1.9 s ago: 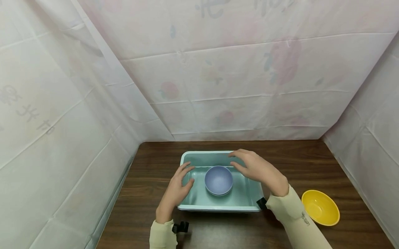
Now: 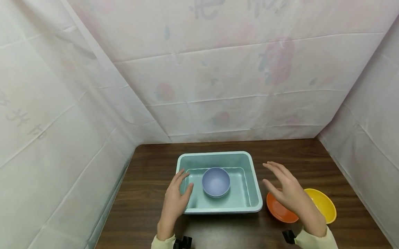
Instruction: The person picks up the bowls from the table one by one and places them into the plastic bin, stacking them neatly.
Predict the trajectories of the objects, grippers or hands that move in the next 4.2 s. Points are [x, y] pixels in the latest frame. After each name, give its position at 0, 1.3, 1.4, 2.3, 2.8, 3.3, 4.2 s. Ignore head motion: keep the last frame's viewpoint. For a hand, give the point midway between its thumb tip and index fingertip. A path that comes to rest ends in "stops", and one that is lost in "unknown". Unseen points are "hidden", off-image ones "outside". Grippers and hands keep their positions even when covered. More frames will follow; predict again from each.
orange bowl: [282, 208] [282, 208] [282, 208] [280, 205] [278, 205] [277, 205] [279, 200]
right hand: [259, 174] [263, 200] [262, 201] [263, 205] [261, 206] [260, 206] [263, 200]

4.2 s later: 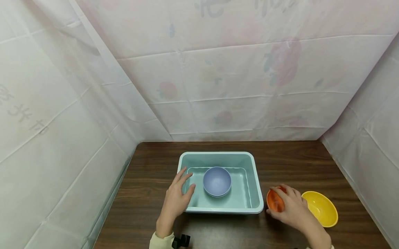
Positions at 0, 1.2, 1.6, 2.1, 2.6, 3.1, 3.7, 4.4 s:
orange bowl: [281, 201] [284, 193] [285, 188] [284, 183] [281, 177] [273, 171] [262, 165] [247, 161]
right hand: [264, 201] [268, 192] [268, 187] [268, 181] [265, 176] [259, 171] [248, 166] [232, 164]

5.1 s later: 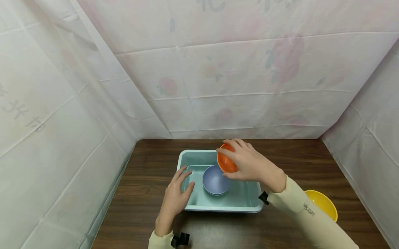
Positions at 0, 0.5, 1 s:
orange bowl: [229, 159] [220, 163] [215, 171]
right hand: [215, 164] [207, 169] [202, 177]

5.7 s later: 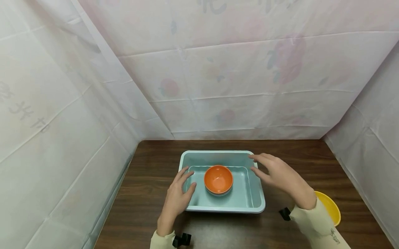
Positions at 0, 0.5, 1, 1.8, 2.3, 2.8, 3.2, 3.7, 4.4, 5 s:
yellow bowl: [323, 207] [323, 207] [323, 207] [323, 207] [323, 207] [317, 206] [313, 204] [308, 198] [303, 192] [295, 183]
right hand: [246, 165] [274, 171] [288, 183] [303, 191] [303, 198] [303, 200] [299, 198] [294, 192] [289, 188] [281, 180]

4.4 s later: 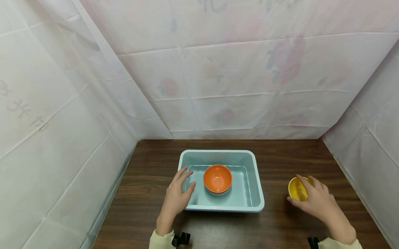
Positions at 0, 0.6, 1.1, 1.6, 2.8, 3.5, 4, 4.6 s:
yellow bowl: [302, 191] [294, 182] [286, 173] [279, 165] [259, 157] [240, 156] [229, 159] [219, 167]
right hand: [288, 187] [280, 179] [273, 171] [265, 163] [246, 157] [227, 157] [216, 161] [206, 170]

